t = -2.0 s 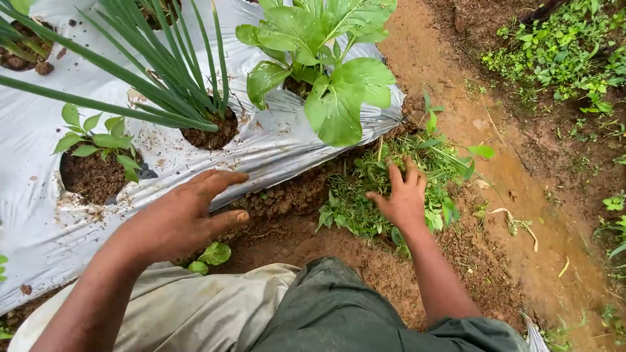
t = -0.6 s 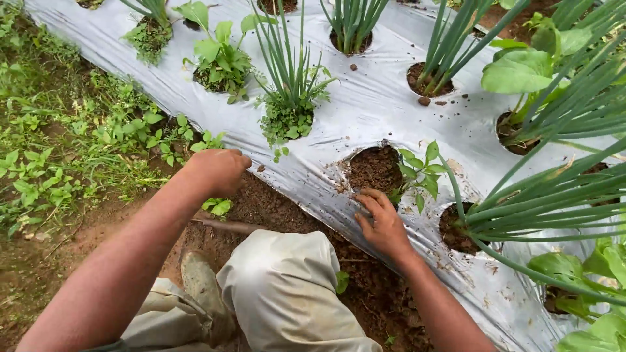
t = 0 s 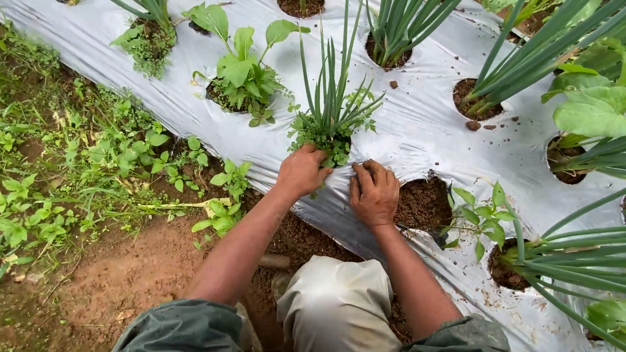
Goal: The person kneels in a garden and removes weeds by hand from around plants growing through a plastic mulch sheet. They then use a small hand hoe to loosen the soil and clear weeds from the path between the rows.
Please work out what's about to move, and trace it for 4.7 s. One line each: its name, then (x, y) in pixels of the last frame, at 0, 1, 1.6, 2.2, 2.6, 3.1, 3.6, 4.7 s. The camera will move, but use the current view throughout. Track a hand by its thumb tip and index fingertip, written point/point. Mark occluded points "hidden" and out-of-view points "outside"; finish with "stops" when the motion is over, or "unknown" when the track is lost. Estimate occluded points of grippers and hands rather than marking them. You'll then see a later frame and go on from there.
clump of small-leaved weeds: (323, 137) (321, 129) (312, 141) (318, 134) (309, 132) (319, 130) (319, 133) (309, 133)
left hand: (330, 171)/(326, 157) (335, 158)/(330, 154) (290, 161)/(292, 152) (305, 159)/(309, 150) (295, 119)/(286, 125) (310, 161)/(306, 143) (307, 153)/(309, 152) (316, 156)/(306, 149)

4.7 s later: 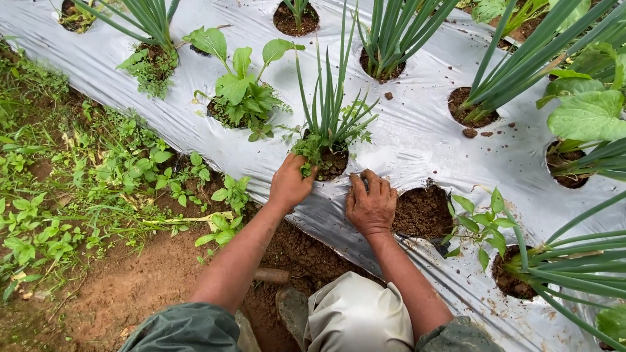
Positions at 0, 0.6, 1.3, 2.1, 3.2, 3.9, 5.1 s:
clump of small-leaved weeds: (309, 147) (273, 138) (284, 150) (285, 149) (431, 236) outside hidden
left hand: (317, 170)/(307, 163) (288, 157)/(282, 158) (302, 170)/(294, 174) (302, 173)/(295, 175) (473, 313)/(424, 262) outside (278, 261)/(267, 228)
right hand: (353, 189)/(352, 177) (355, 185)/(359, 172) (348, 150)/(349, 149) (348, 176)/(348, 174) (410, 268)/(419, 250) outside (440, 313)/(435, 299)

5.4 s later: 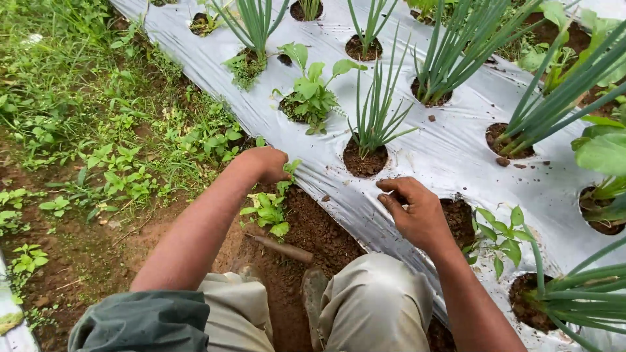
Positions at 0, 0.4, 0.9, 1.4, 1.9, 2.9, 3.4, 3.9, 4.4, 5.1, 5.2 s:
bunch of broad-leaved weeds: (306, 106) (306, 106) (306, 106) (306, 106) (306, 106) (304, 108) (304, 106) (311, 112) (303, 91) (316, 99) (317, 102)
left hand: (289, 180)/(284, 168) (302, 147)/(297, 137) (322, 122)/(313, 126) (311, 121)/(308, 124) (303, 122)/(301, 122) (309, 126)/(303, 126) (296, 110)/(298, 109) (307, 118)/(306, 116) (292, 97)/(292, 95) (313, 117)/(311, 117) (315, 120)/(311, 117)
right hand: (381, 198)/(379, 185) (312, 141)/(313, 135) (324, 138)/(330, 135) (322, 133)/(327, 130) (322, 133)/(326, 130) (315, 129)/(319, 121) (315, 126)/(319, 120) (315, 124)/(320, 120) (315, 125)/(320, 119) (315, 126)/(322, 123) (317, 128)/(323, 128)

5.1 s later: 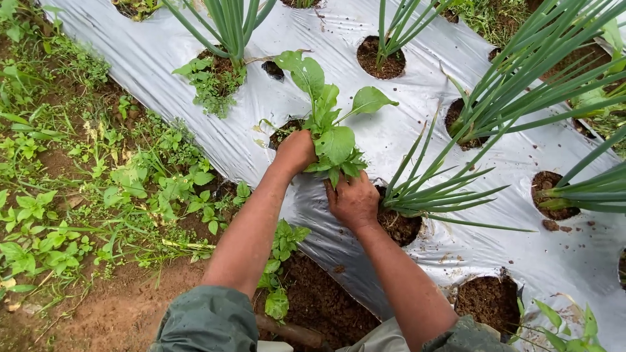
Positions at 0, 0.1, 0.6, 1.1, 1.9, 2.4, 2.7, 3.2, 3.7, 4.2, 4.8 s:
bunch of broad-leaved weeds: (321, 132) (321, 133) (320, 136) (321, 134) (256, 124) (299, 158) (279, 132) (287, 131) (262, 118) (302, 139) (301, 137)
left hand: (314, 151)/(310, 149) (315, 152)/(309, 146) (326, 162)/(315, 150) (325, 156)/(316, 151) (258, 148)/(251, 130) (277, 165)/(283, 158) (267, 149)/(274, 143) (283, 145)/(278, 135) (260, 136)/(256, 126) (284, 135)/(294, 132) (286, 136)/(289, 135)

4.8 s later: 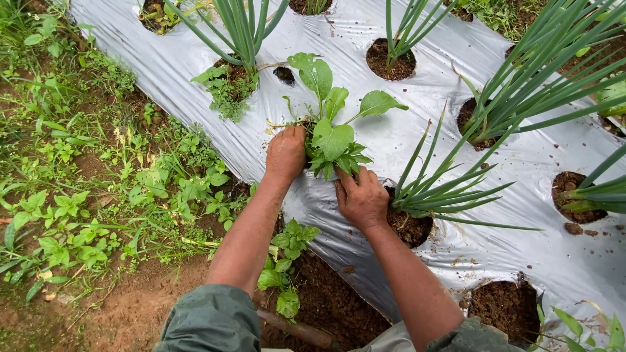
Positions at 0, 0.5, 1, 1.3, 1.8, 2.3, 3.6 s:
bunch of broad-leaved weeds: (311, 140) (307, 133) (296, 124) (277, 130) (278, 113) (276, 120) (357, 257)
left hand: (297, 139)/(300, 138) (289, 144)/(291, 138) (303, 146)/(295, 151) (287, 151)/(285, 154) (299, 131)/(297, 142) (276, 141)/(267, 147) (360, 300)/(345, 272)
right hand: (336, 181)/(339, 172) (337, 182)/(339, 173) (337, 182)/(340, 173) (338, 182)/(340, 172) (338, 183)/(339, 172) (339, 183)/(341, 173) (364, 330)/(380, 248)

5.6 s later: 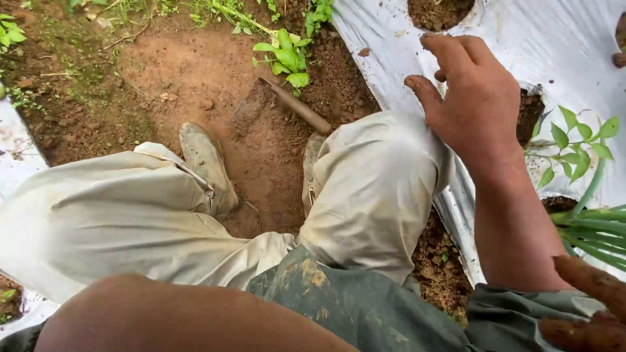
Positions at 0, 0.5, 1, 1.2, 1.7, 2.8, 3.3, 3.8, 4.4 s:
small weed with pointed leaves: (319, 12) (319, 12) (319, 12) (319, 12) (319, 12) outside (346, 1) outside outside
right hand: (407, 80)/(424, 45) (303, 39)/(296, 30) (309, 68)/(313, 53) (310, 66)/(313, 58) (302, 56)/(302, 59) (319, 23)/(323, 30) (306, 33)/(308, 32) outside (310, 11)/(310, 15)

